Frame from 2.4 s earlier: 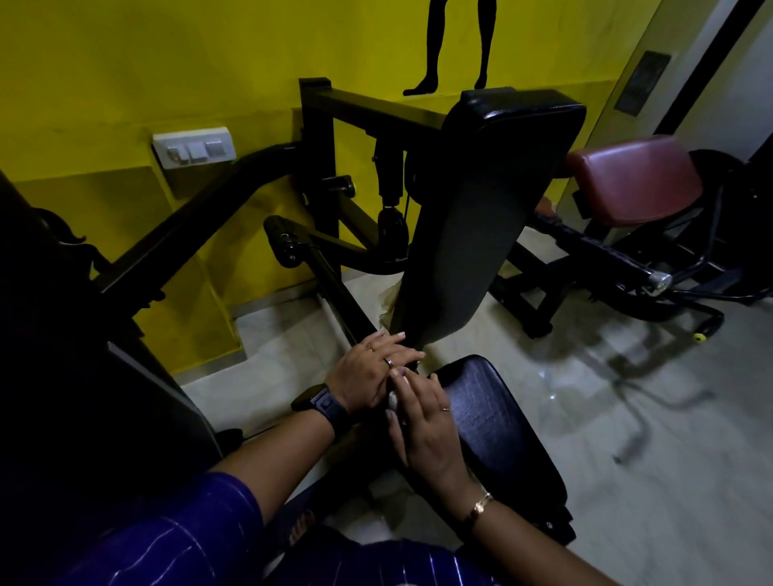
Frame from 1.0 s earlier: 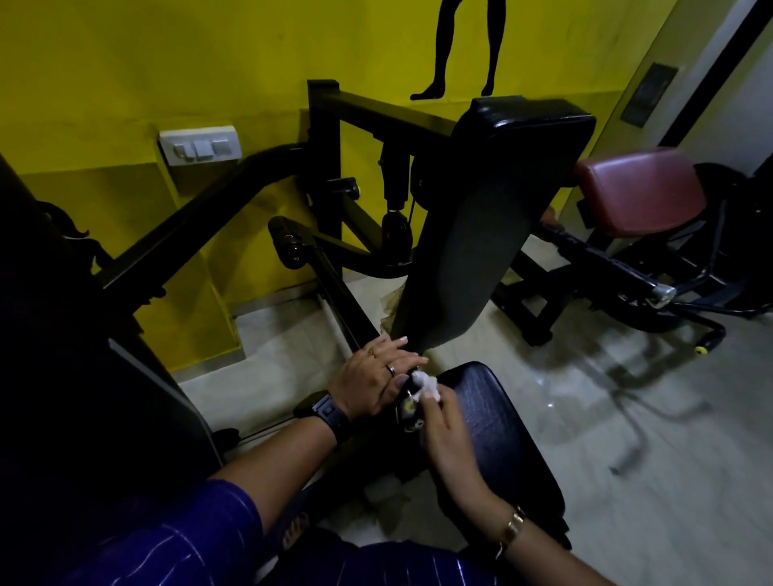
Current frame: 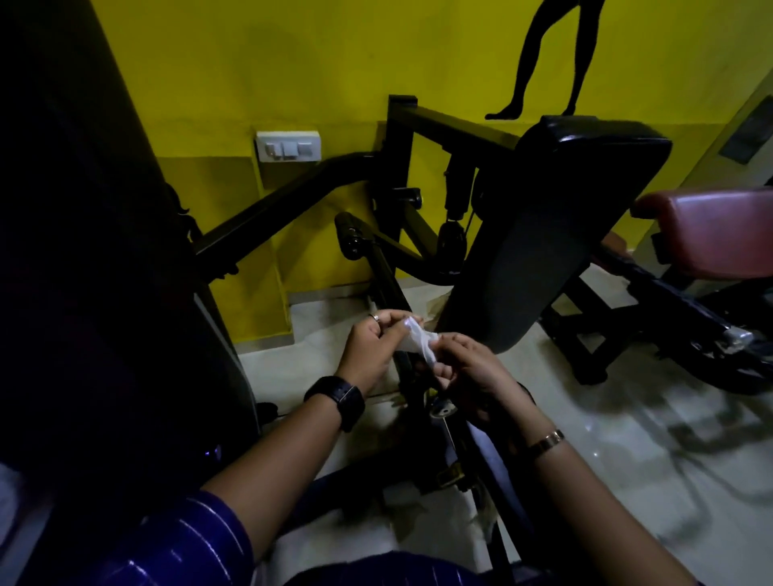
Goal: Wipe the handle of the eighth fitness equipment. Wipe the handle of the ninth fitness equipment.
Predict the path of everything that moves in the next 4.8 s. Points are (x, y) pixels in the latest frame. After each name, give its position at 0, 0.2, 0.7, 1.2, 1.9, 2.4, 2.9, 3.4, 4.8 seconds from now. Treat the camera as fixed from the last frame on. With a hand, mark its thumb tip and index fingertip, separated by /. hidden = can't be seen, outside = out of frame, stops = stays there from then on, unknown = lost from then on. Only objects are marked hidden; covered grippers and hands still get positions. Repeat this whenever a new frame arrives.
white tissue wipe: (422, 340) (406, 345) (361, 451) (343, 543) outside outside hidden hidden hidden
left hand: (405, 323)/(417, 322) (381, 329)/(395, 336) (326, 443)/(312, 410) (322, 556)/(288, 487) outside outside unknown
right hand: (429, 341)/(426, 341) (422, 351)/(425, 347) (389, 462)/(391, 450) (366, 535)/(354, 532) outside outside unknown

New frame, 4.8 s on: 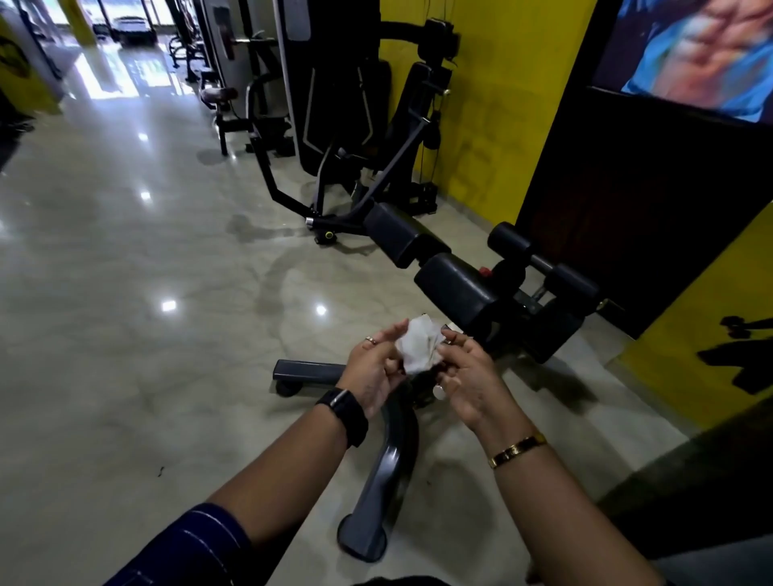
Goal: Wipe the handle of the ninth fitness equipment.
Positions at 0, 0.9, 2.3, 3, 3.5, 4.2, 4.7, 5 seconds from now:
white tissue wipe: (419, 344) (337, 257) (469, 281) (464, 343) (488, 337) (477, 347) (470, 354) (479, 346)
left hand: (397, 358)/(410, 332) (316, 239)/(333, 242) (460, 272)/(475, 276) (458, 301)/(474, 314) (460, 309)/(492, 314) stops
right hand: (435, 347)/(438, 332) (341, 258)/(350, 253) (462, 284)/(467, 279) (451, 339)/(470, 349) (481, 338)/(491, 340) (456, 351)/(476, 348) (445, 365)/(471, 362) (451, 356)/(471, 348)

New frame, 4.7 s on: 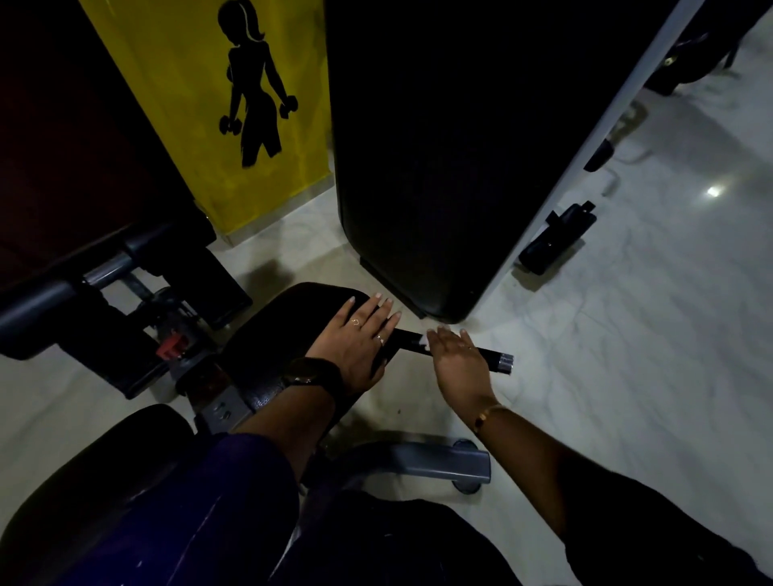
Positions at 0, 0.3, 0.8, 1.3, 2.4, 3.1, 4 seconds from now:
white tissue wipe: (425, 342) (412, 331) (433, 329) (442, 330) hidden (445, 332) (434, 331)
right hand: (454, 370)/(437, 340) (434, 366)/(414, 342) (434, 373)/(422, 345) (456, 370)/(441, 342) (488, 370)/(485, 353) (450, 378)/(432, 348) (460, 368)/(438, 341)

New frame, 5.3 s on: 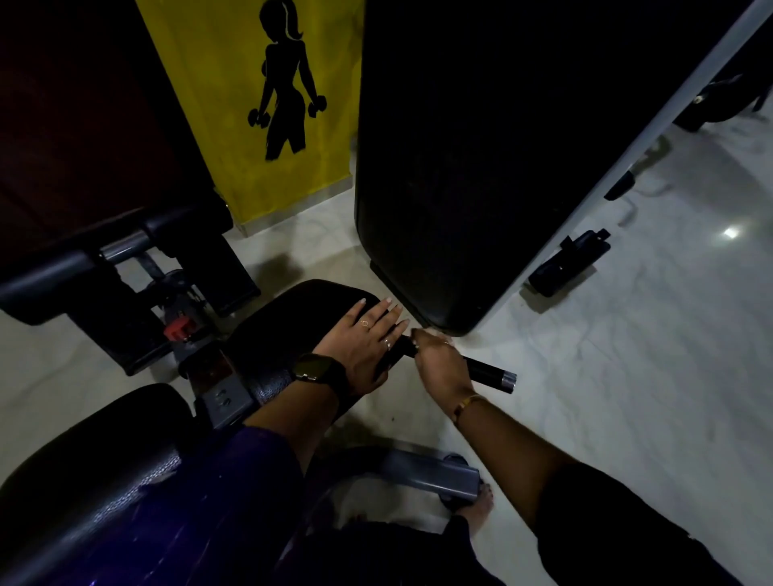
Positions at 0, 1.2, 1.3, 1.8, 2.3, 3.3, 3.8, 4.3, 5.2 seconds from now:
white tissue wipe: (415, 342) (427, 354) (433, 345) (459, 349) (484, 353) (516, 373) (510, 367) (503, 361) (517, 379)
left hand: (393, 361)/(407, 313) (392, 360)/(407, 313) (392, 361)/(406, 314) (394, 360)/(408, 312) (395, 360)/(410, 313) (395, 360)/(409, 313) (396, 360)/(410, 313) (390, 364)/(398, 318) (386, 366)/(389, 324)
right hand: (424, 351)/(414, 335) (442, 377)/(432, 350) (433, 378)/(415, 360) (466, 402)/(450, 363) (497, 402)/(484, 368) (497, 390)/(522, 365) (487, 384)/(511, 359) (492, 401)/(496, 367) (490, 389)/(522, 373)

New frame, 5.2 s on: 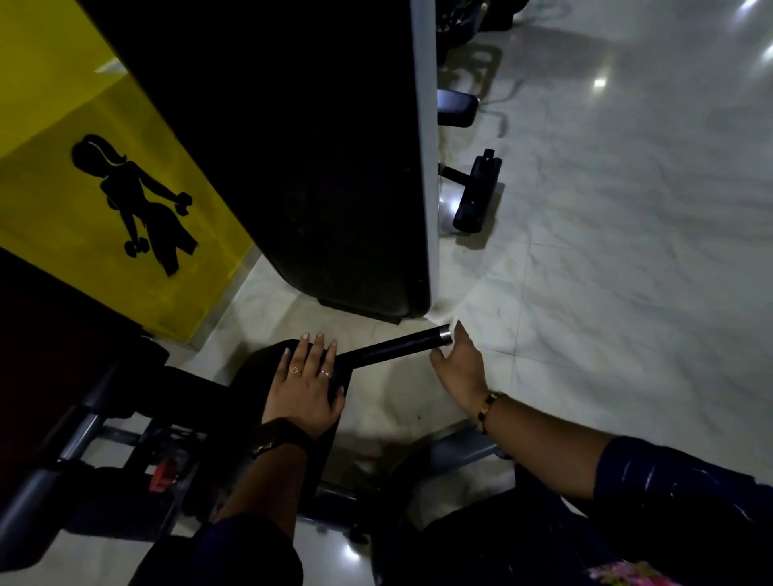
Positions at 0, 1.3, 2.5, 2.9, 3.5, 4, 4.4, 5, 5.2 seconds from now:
white tissue wipe: (453, 326) (431, 340) (443, 343) (453, 350) (393, 309) (421, 303) hidden hidden hidden
left hand: (337, 390)/(323, 353) (337, 390)/(324, 353) (337, 389)/(325, 347) (341, 380)/(331, 334) stops
right hand: (436, 349)/(455, 318) (445, 360)/(434, 337) (448, 361)/(447, 345) (464, 342)/(459, 342) (400, 290)/(400, 301) (426, 308)/(424, 302) (408, 335)/(407, 332) (354, 357)/(351, 353) (394, 376)/(372, 359)

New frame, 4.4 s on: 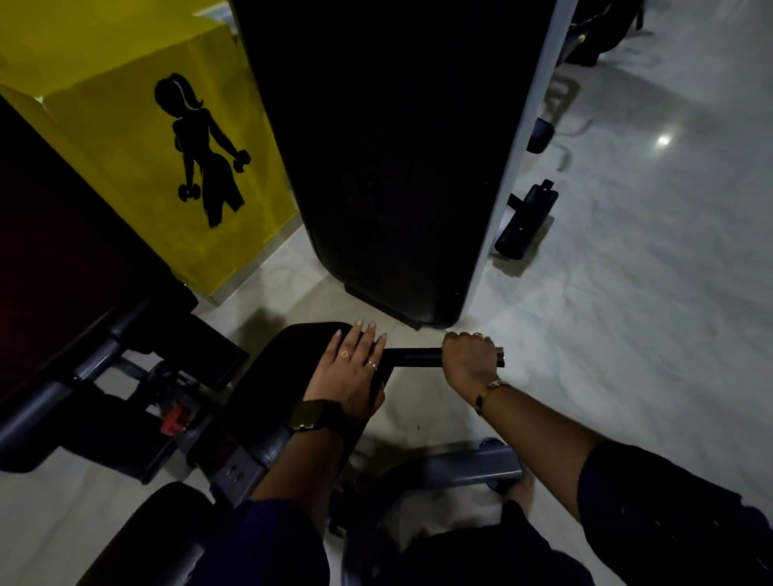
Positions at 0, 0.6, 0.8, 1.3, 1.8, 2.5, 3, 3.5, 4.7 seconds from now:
white tissue wipe: hidden hidden hidden hidden hidden (417, 359) (477, 338) (389, 342) hidden
right hand: (457, 348)/(454, 344) (397, 356)/(393, 351) (431, 385)/(412, 362) (487, 388)/(465, 355) (416, 333)/(415, 335) (455, 384)/(427, 369) (495, 386)/(473, 349) (399, 343)/(392, 340) (476, 356)/(463, 352)

